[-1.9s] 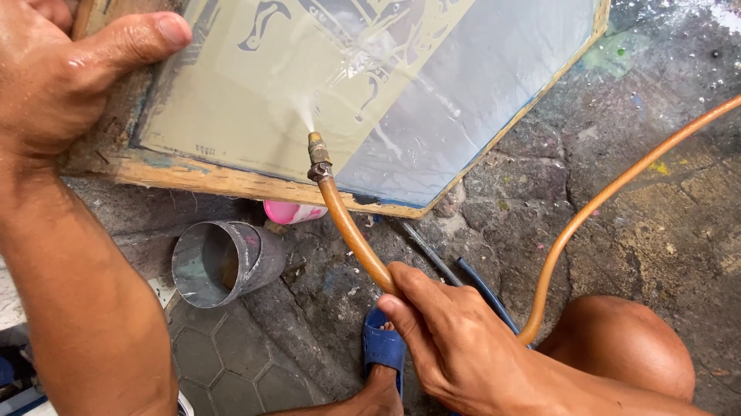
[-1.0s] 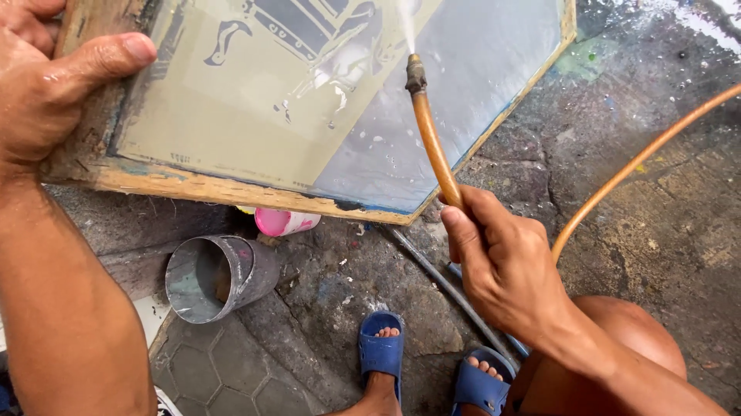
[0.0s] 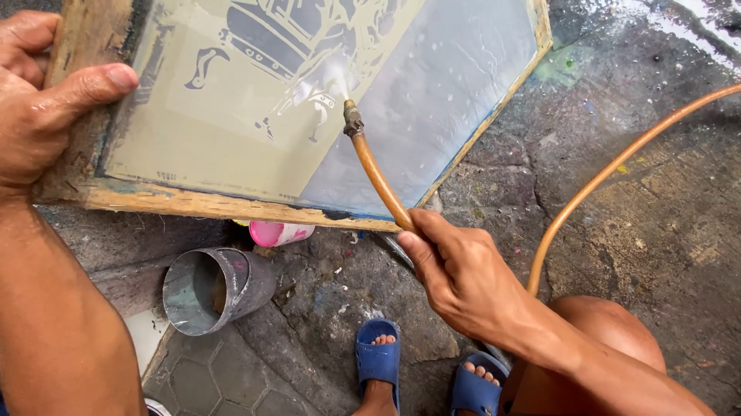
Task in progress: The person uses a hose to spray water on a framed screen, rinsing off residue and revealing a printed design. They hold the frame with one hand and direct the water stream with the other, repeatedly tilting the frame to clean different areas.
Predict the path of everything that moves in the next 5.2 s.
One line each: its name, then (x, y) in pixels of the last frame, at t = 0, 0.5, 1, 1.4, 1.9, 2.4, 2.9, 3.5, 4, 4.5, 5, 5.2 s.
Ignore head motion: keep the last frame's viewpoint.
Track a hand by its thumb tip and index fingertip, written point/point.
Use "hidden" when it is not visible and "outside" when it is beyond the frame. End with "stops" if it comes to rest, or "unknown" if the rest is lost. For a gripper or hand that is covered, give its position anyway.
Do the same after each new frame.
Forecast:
wood-framed printing screen: (299, 97) (300, 96) (300, 96) (299, 96) (300, 95) (300, 93) (312, 76) (330, 49) (332, 49) (332, 45) (332, 30) (341, 25)
orange hose with metal nozzle: (390, 200) (389, 197) (389, 197) (389, 196) (379, 211) (384, 228) (413, 195) (414, 183) (436, 179) (468, 174) (661, 125) (671, 123)
left hand: (131, 67)/(106, 35) (134, 69)/(106, 43) (132, 68)/(103, 40) (133, 69)/(101, 40) (130, 66)/(107, 35) (133, 63)/(108, 34) (128, 55)/(107, 18) outside outside outside outside outside
right hand: (404, 238)/(405, 240) (399, 235)/(411, 245) (398, 234)/(409, 243) (399, 233)/(408, 244) (391, 247)/(398, 256) (398, 268)/(391, 269) (435, 232)/(423, 234) (422, 249)/(408, 241) (442, 243)/(429, 244) (482, 221)/(472, 231) (643, 144)/(614, 159) (663, 141)/(633, 153)

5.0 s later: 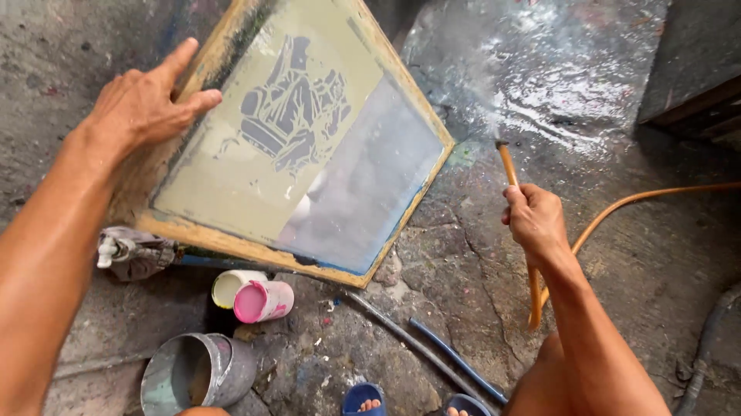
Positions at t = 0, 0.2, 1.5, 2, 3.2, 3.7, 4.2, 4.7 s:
wood-framed printing screen: (303, 141) (310, 138) (350, 117) (292, 178) (334, 215) (333, 227) (327, 231) (326, 232)
orange hose with metal nozzle: (512, 177) (519, 176) (607, 179) (584, 198) (379, 332) (353, 336) (349, 333) (349, 331)
left hand: (215, 96)/(185, 39) (200, 89)/(232, 51) (247, 111)/(198, 113) (125, 109)/(62, 94) (228, 220)/(218, 218) (237, 239)/(228, 241) (242, 242)/(231, 244) (243, 247)/(232, 247)
right hand: (506, 189)/(496, 201) (518, 186)/(507, 197) (600, 194)/(580, 196) (581, 211)/(567, 215) (393, 365)/(387, 342) (364, 368)/(360, 349) (358, 367)/(357, 356) (357, 364)/(356, 345)

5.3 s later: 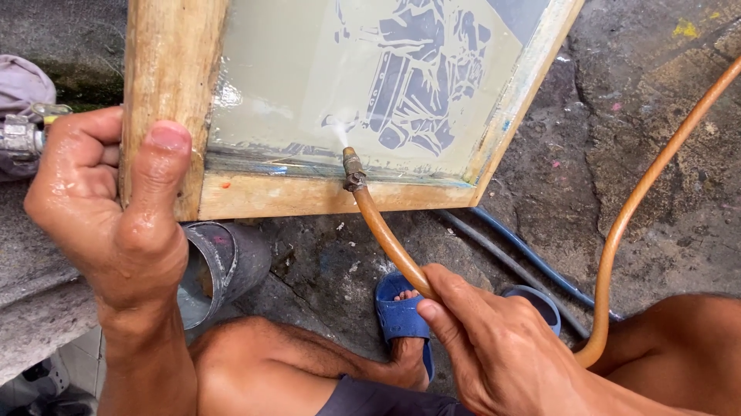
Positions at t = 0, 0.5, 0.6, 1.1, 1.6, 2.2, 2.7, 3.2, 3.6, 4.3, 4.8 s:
orange hose with metal nozzle: (403, 260) (403, 260) (402, 260) (402, 259) (401, 256) (400, 255) (401, 255) (398, 257) (402, 256) (457, 220) (470, 208)
left hand: (168, 129)/(148, 128) (170, 130)/(145, 127) (169, 129)/(144, 127) (166, 132)/(146, 131) (167, 131)/(144, 134) (166, 133)/(143, 134) (166, 134)/(143, 135) (157, 139)/(133, 139) (158, 136)/(136, 137) (166, 146)/(139, 139) (166, 154)/(136, 142)
right hand: (424, 313)/(415, 284) (422, 313)/(416, 282) (422, 313)/(416, 285) (422, 309)/(416, 284) (419, 305)/(416, 289) (418, 304)/(417, 291) (421, 304)/(415, 285) (418, 306)/(417, 292) (421, 304)/(419, 288) (475, 290)/(458, 237) (489, 256)/(474, 223)

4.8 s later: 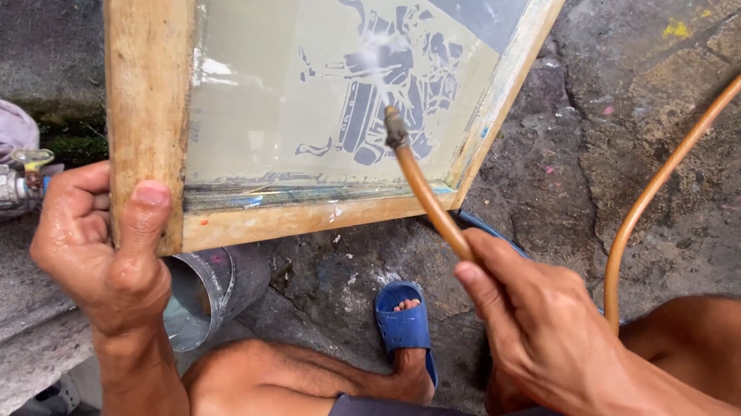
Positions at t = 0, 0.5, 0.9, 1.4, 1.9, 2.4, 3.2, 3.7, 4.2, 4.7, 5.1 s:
wood-framed printing screen: (318, 98) (318, 97) (321, 93) (322, 92) (319, 93) (315, 94) (307, 92) (307, 94) (295, 102) (297, 108) (299, 110)
orange hose with metal nozzle: (446, 226) (456, 220) (455, 213) (443, 225) (442, 223) (464, 212) (483, 196) (493, 194) (421, 284) (415, 276) (413, 266)
left hand: (154, 187)/(129, 176) (154, 186)/(127, 178) (155, 189)/(128, 180) (153, 190)/(126, 181) (153, 192)/(123, 180) (147, 189)/(120, 177) (136, 190)/(107, 178) (135, 190)/(104, 179) (123, 194)/(93, 180) (123, 194)/(101, 160) (127, 197)/(103, 161)
right hand: (464, 275)/(451, 241) (477, 262)/(469, 234) (477, 261)/(469, 226) (464, 279)/(447, 234) (462, 274)/(446, 233) (479, 263)/(469, 227) (500, 250)/(494, 218) (504, 251)/(500, 217) (454, 335)/(450, 307) (442, 325)/(448, 313) (436, 313)/(440, 300)

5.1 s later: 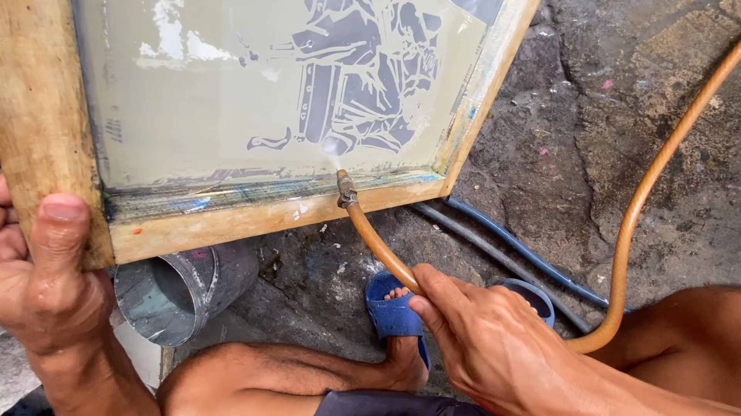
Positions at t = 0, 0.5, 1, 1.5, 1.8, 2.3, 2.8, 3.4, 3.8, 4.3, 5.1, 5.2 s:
left hand: (64, 199)/(38, 158) (64, 201)/(38, 168) (63, 203)/(34, 175) (67, 200)/(41, 179) stops
right hand: (413, 309)/(419, 295) (409, 303)/(425, 300) (406, 298)/(420, 296) (405, 294)/(426, 295) (406, 291)/(424, 292) (404, 291)/(420, 286) (401, 298)/(415, 295) (402, 295)/(417, 290) stops

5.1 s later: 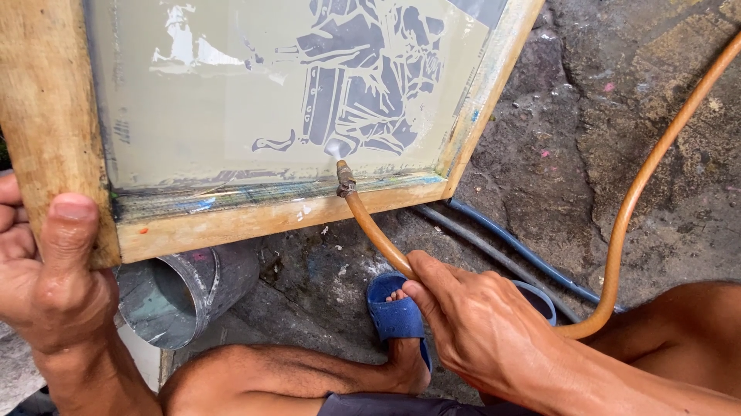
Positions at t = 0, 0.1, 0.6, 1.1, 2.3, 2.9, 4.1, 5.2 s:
orange hose with metal nozzle: (388, 250) (387, 250) (389, 250) (389, 248) (395, 250) (400, 247) (409, 237) (411, 239)
left hand: (72, 199)/(46, 180) (70, 199)/(46, 181) (70, 201)/(42, 180) (71, 201)/(48, 181) (69, 200)/(47, 178) (66, 200)/(44, 180) (66, 199)/(54, 160) (67, 198)/(48, 162)
right hand: (405, 294)/(422, 290) (405, 294)/(420, 289) (404, 291)/(422, 289) (405, 293)/(419, 287) (409, 293)/(423, 286) (415, 289)/(428, 284) (426, 279)/(438, 276) (424, 284)/(436, 277)

